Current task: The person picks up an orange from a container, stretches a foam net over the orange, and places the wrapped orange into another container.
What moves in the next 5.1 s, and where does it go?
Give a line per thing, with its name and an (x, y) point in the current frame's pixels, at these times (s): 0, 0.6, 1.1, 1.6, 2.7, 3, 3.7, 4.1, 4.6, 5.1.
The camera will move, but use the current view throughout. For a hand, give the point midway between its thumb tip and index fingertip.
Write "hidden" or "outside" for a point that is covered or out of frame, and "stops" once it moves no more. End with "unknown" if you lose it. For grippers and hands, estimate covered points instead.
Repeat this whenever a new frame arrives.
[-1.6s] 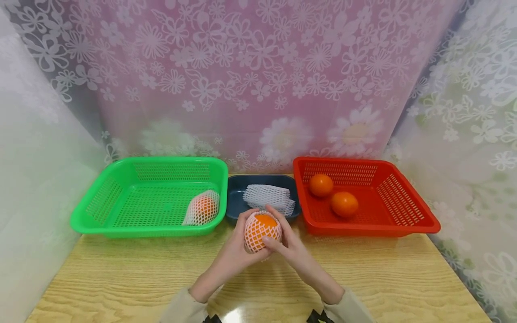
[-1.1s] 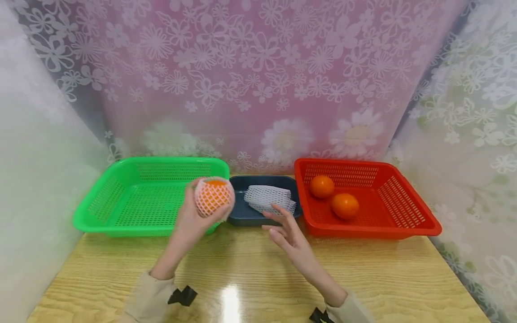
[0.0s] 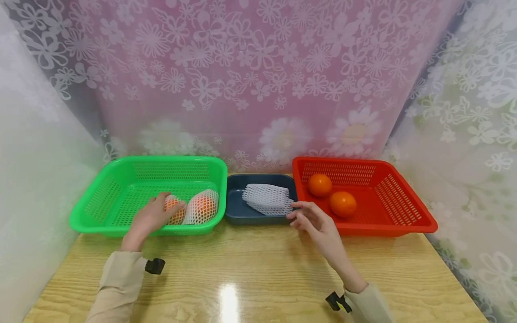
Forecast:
orange: (343, 204) (340, 203) (340, 204) (339, 193) (267, 216) (263, 231) (256, 251) (255, 251) (256, 253) (258, 255)
left hand: (185, 198) (176, 189) (177, 180) (212, 184) (273, 216) (269, 229) (264, 248) stops
right hand: (300, 210) (340, 198) (342, 205) (338, 190) (273, 214) (273, 230) (266, 249) (266, 249) (270, 206) (273, 195)

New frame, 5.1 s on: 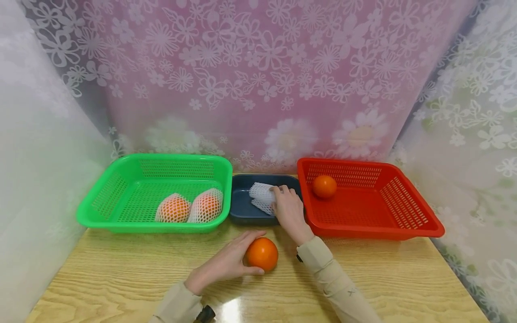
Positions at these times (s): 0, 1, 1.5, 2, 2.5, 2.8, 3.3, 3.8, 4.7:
white foam net: (265, 193) (263, 177) (265, 189) (258, 199) (261, 231) (261, 237) (266, 227) (272, 247) (266, 256)
left hand: (270, 250) (271, 242) (258, 211) (252, 205) (266, 216) (268, 221) (266, 221) (265, 230) (260, 238)
right hand: (277, 196) (278, 184) (276, 198) (274, 205) (267, 221) (269, 228) (280, 218) (294, 230) (285, 243)

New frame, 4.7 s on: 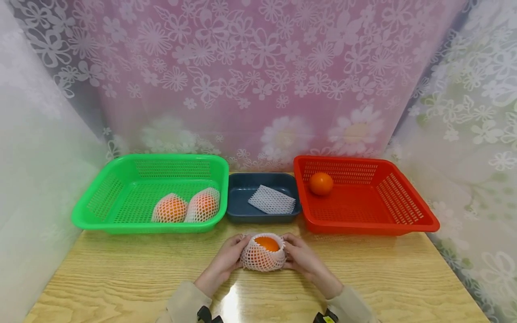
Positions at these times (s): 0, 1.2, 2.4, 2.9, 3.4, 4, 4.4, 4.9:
orange: (264, 252) (261, 239) (259, 235) (255, 232) (261, 232) (233, 216) (146, 179) (139, 203)
white foam net: (263, 255) (261, 244) (259, 241) (255, 238) (261, 237) (232, 222) (144, 178) (139, 201)
left hand: (257, 236) (252, 213) (271, 229) (269, 227) (271, 229) (243, 210) (158, 175) (145, 195)
right hand: (282, 241) (275, 223) (273, 232) (274, 222) stops

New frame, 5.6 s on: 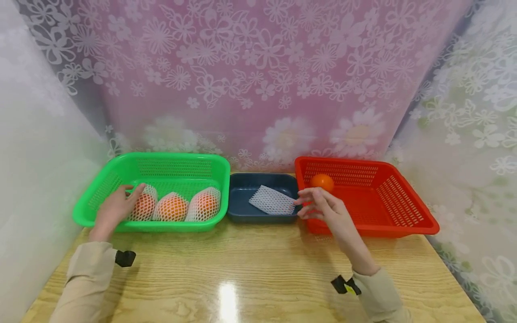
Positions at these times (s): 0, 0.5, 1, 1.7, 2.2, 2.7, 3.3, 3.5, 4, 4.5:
orange: (322, 183) (322, 183) (319, 185) (321, 167) (296, 183) (277, 203) (264, 203) (265, 213) (262, 233) (258, 246)
left hand: (143, 185) (139, 181) (170, 174) (220, 190) (269, 202) (283, 205) (273, 202) (273, 210) (270, 228) (267, 243)
right hand: (310, 193) (330, 161) (321, 183) (321, 167) (298, 180) (277, 200) (275, 200) (276, 208) (271, 229) (267, 241)

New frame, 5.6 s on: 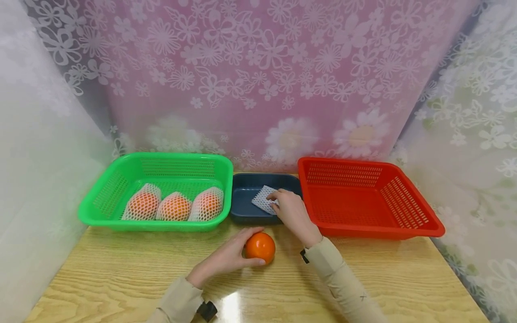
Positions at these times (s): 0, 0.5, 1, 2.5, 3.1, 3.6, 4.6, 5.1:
white foam net: (267, 199) (266, 198) (261, 189) (261, 222) (258, 220) (261, 229) (259, 249) (260, 245)
left hand: (270, 243) (270, 242) (270, 234) (256, 212) (259, 216) (250, 220) (253, 235) (254, 227)
right hand: (274, 203) (275, 205) (273, 188) unknown

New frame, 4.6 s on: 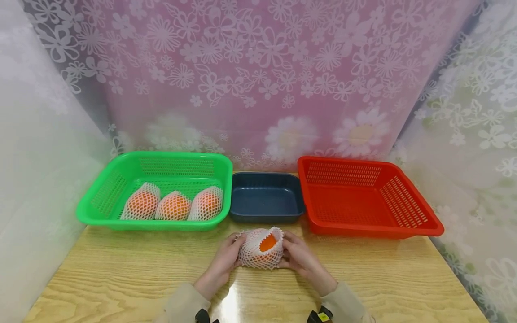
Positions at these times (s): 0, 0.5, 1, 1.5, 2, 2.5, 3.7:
orange: (263, 248) (263, 243) (261, 243) (268, 243) (268, 243) (267, 230) hidden
white foam net: (261, 250) (262, 246) (263, 246) (270, 248) (268, 249) (264, 236) hidden
left hand: (253, 235) (254, 227) (261, 225) (271, 233) (275, 237) (263, 226) unknown
right hand: (281, 235) (281, 229) (276, 225) (283, 225) (282, 229) (275, 223) unknown

